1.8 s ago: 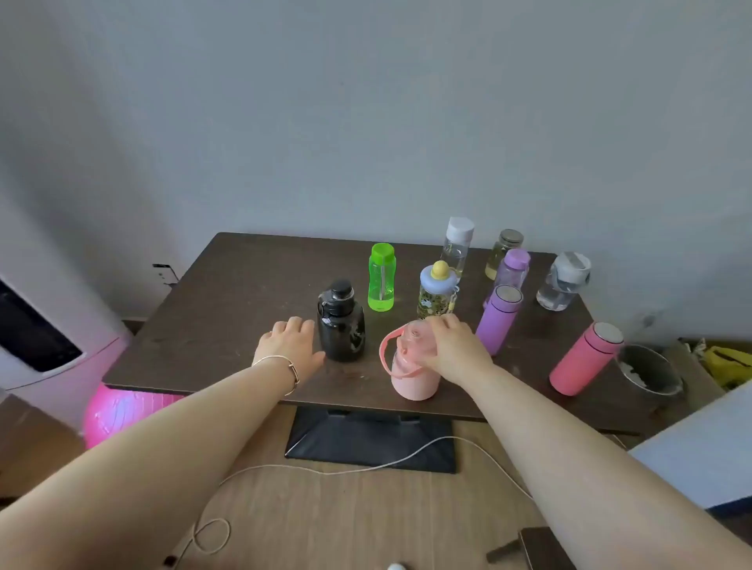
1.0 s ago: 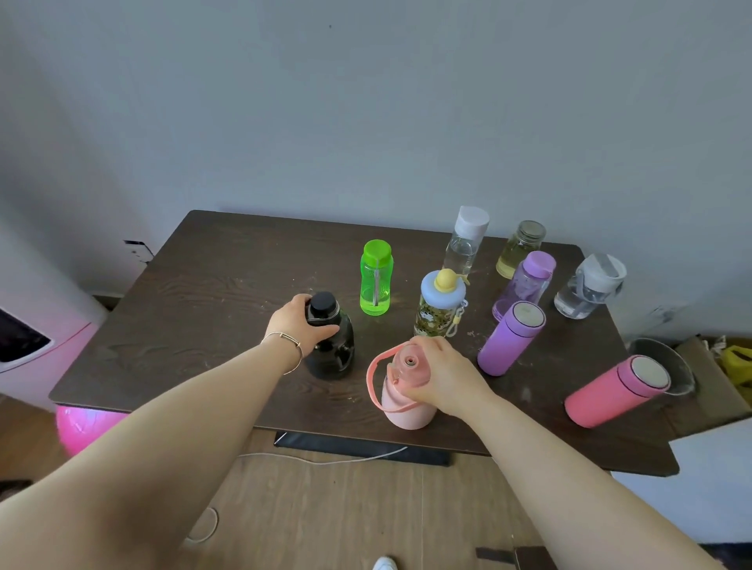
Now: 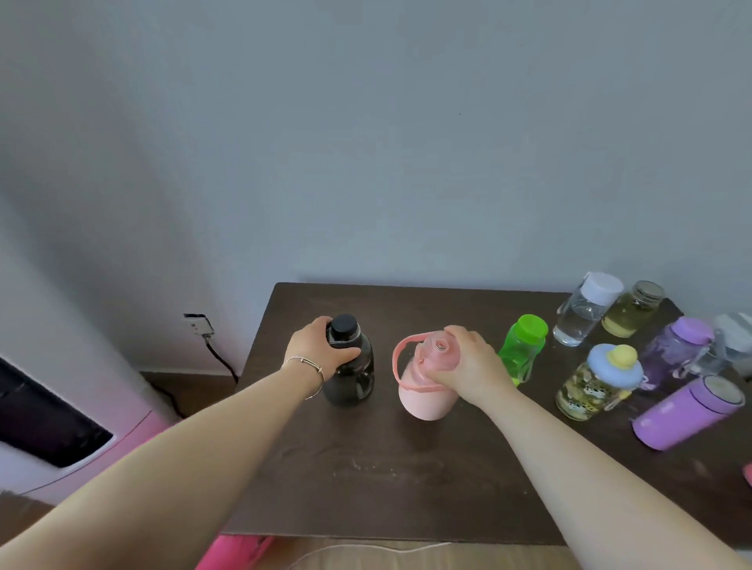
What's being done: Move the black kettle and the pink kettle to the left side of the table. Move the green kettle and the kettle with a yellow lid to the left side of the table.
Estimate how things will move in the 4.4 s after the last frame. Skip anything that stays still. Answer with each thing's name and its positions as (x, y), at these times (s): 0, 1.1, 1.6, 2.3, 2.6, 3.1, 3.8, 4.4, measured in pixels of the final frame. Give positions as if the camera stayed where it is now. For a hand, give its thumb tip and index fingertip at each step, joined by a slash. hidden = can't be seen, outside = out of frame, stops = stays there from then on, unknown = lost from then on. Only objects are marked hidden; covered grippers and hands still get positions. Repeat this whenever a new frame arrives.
black kettle: (348, 362) (314, 279) (314, 276) stops
pink kettle with handle: (428, 377) (364, 281) stops
left hand: (355, 347)/(335, 323) (316, 265)/(302, 257) (317, 263)/(302, 253) (308, 281)/(297, 244) (315, 306)/(309, 264) (373, 336)/(367, 290) (535, 349)/(503, 306) (542, 344)/(516, 322)
right hand: (423, 365)/(442, 334) (354, 267)/(370, 252) (354, 274)/(369, 253) (362, 280)/(366, 253) (374, 304)/(379, 272) (439, 341)/(454, 302) (602, 368)/(626, 329) (599, 379)/(624, 344)

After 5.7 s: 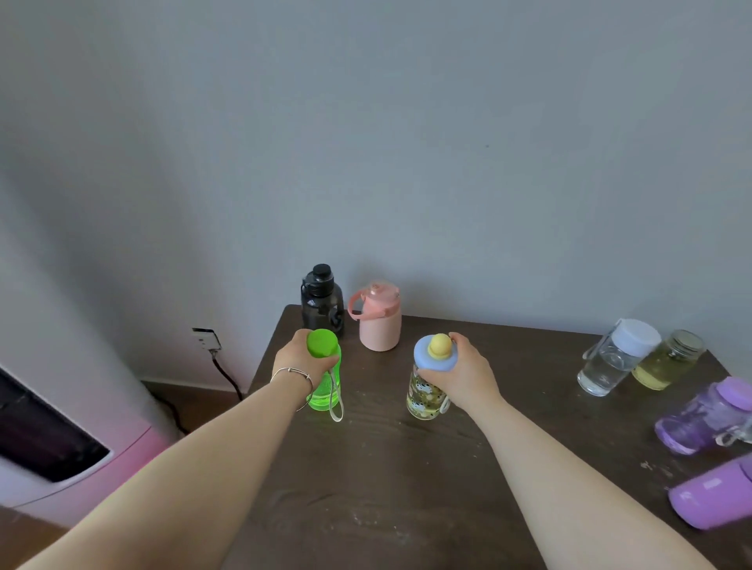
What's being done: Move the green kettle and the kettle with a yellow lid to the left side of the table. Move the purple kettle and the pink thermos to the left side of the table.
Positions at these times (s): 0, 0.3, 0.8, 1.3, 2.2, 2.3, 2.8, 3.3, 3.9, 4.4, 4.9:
green bottle: (324, 370) (301, 355) (309, 344) (311, 344) (318, 343) stops
patterned bottle with yellow and blue lid: (430, 377) (396, 370) (373, 348) stops
left hand: (337, 355)/(315, 336) (310, 340)/(293, 320) (315, 333)/(301, 312) (317, 330)/(302, 312) (318, 344)/(313, 299) (318, 344)/(320, 299) (356, 361)/(363, 313) (520, 431)/(521, 373) (720, 513)/(725, 444) outside outside/(750, 449)
right hand: (419, 369)/(443, 341) (384, 358)/(415, 334) (357, 335)/(378, 322) (356, 336)/(375, 314) (364, 349)/(384, 307) (370, 355)/(389, 314) (430, 370)/(448, 329) (632, 455)/(660, 406) outside outside outside

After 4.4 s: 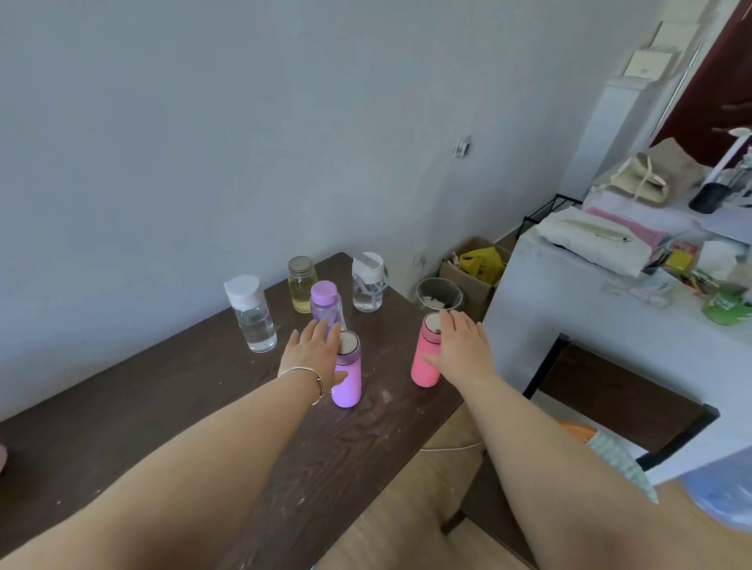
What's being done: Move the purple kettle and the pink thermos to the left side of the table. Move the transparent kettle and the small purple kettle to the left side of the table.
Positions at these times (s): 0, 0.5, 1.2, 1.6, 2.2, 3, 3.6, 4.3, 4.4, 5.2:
purple thermos: (347, 371) (349, 371) (265, 411) (107, 509) outside outside outside outside stops
pink thermos: (428, 351) (430, 353) (352, 382) (226, 440) outside outside outside outside stops
left hand: (345, 371)/(334, 320) (350, 368)/(339, 332) (265, 415)/(240, 381) (91, 523)/(46, 493) outside outside outside outside outside (216, 418)/(185, 370)
right hand: (423, 353)/(442, 311) (421, 345)/(442, 314) (342, 387)/(355, 345) (202, 459)/(206, 407) outside outside outside outside (18, 562)/(20, 489) (316, 388)/(320, 339)

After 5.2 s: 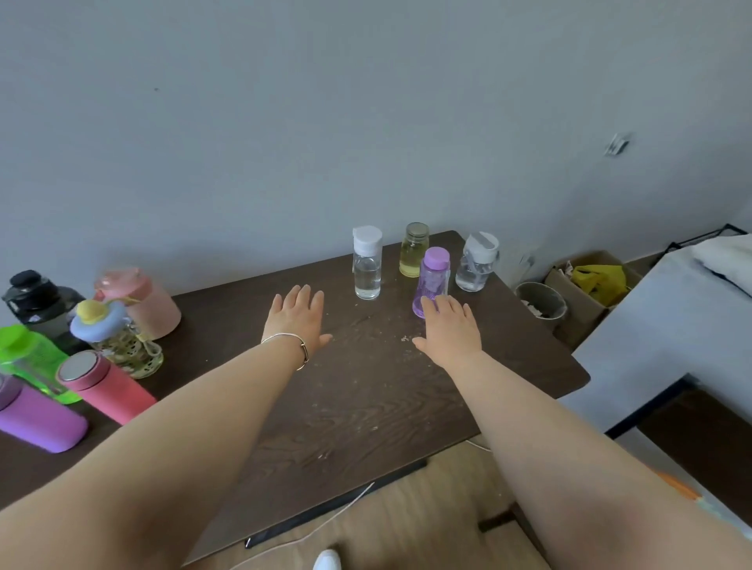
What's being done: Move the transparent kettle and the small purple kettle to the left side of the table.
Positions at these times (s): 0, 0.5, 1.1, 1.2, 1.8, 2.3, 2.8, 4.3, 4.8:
tall transparent bottle with white lid: (367, 262) (367, 262) (369, 260) (369, 261) (357, 281) (321, 338) (213, 423) outside outside
small translucent purple bottle: (432, 280) (432, 280) (426, 283) (425, 283) (421, 286) (402, 326) (316, 377) (89, 449) (98, 459)
left hand: (329, 332)/(315, 288) (363, 282)/(350, 245) (376, 251)/(354, 225) (375, 252)/(356, 229) (366, 271)/(345, 249) (331, 327)/(299, 302) (219, 412)/(168, 388) outside outside
right hand: (413, 335)/(426, 295) (424, 288)/(443, 257) (418, 270)/(430, 244) (418, 268)/(429, 243) (409, 279)/(429, 250) (392, 323)/(407, 287) (301, 380)/(314, 329) (43, 463)/(71, 404) (57, 475)/(77, 404)

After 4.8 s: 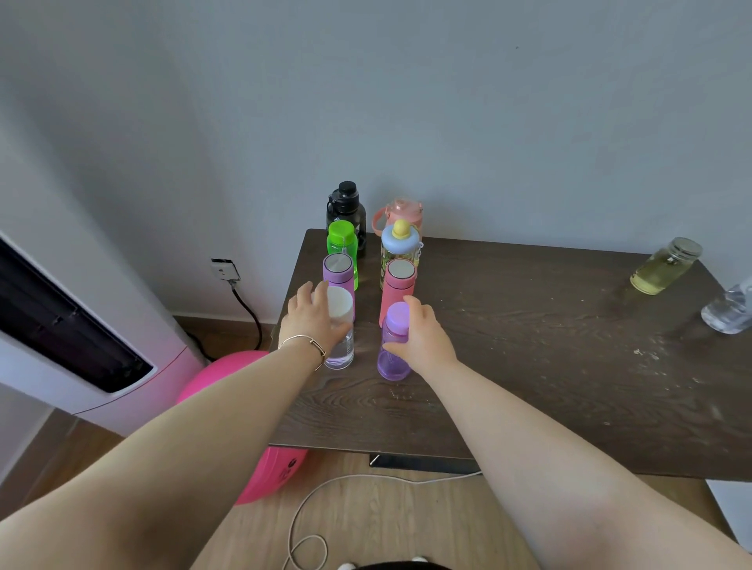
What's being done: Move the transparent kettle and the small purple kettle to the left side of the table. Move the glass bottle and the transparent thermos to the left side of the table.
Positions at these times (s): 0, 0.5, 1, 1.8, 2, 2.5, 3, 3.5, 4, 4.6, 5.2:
glass bottle with metal lid: (665, 266) (665, 266) (665, 266) (665, 266) (665, 266) (665, 266) (668, 267) (667, 283) (642, 319) (584, 387) (447, 419)
wide transparent thermos with gray strap: (730, 309) (730, 309) (730, 309) (730, 309) (730, 309) (730, 309) (726, 307) (727, 314) (714, 349) (659, 399) (525, 402)
left hand: (349, 320)/(322, 281) (430, 327)/(427, 276) (606, 368)/(602, 319) (691, 315)/(696, 272) (692, 299)/(696, 259) (693, 266)/(686, 234) (690, 261)/(667, 238) (691, 279)/(669, 255) (670, 314)/(647, 291) (619, 381)/(578, 348) (474, 414)/(441, 387)
right hand: (387, 345)/(405, 298) (473, 350)/(489, 309) (689, 391)/(709, 352) outside outside outside (747, 292)/outside (745, 296)/outside (731, 336)/outside (693, 408)/(718, 373) (532, 417)/(562, 376)

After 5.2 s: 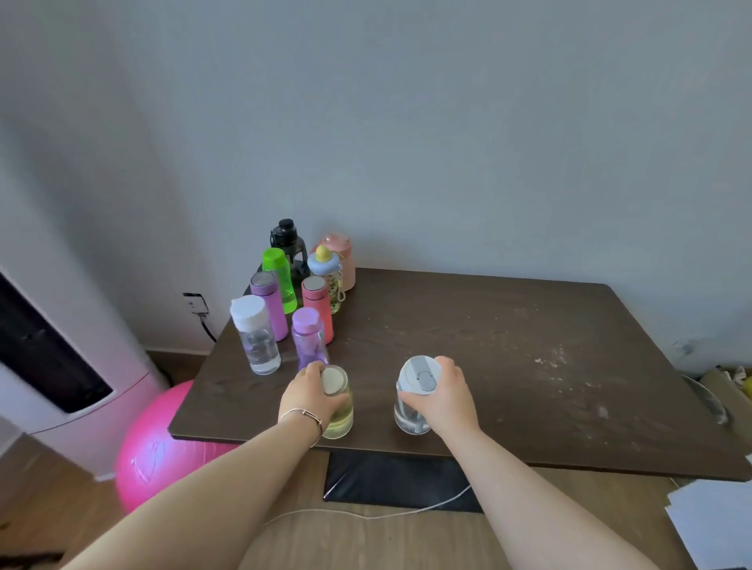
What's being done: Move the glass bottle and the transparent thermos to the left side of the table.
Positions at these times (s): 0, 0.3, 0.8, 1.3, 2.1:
glass bottle with metal lid: (335, 402) (273, 391) (235, 384) (245, 387) (249, 388)
wide transparent thermos with gray strap: (416, 395) (347, 389) (297, 386) stops
left hand: (349, 392)/(328, 373) (283, 379)/(268, 359) (243, 369)/(226, 346) (249, 379)/(236, 354) (253, 381)/(239, 352)
right hand: (398, 394)/(432, 363) (326, 387)/(366, 358) (272, 386)/(312, 357) stops

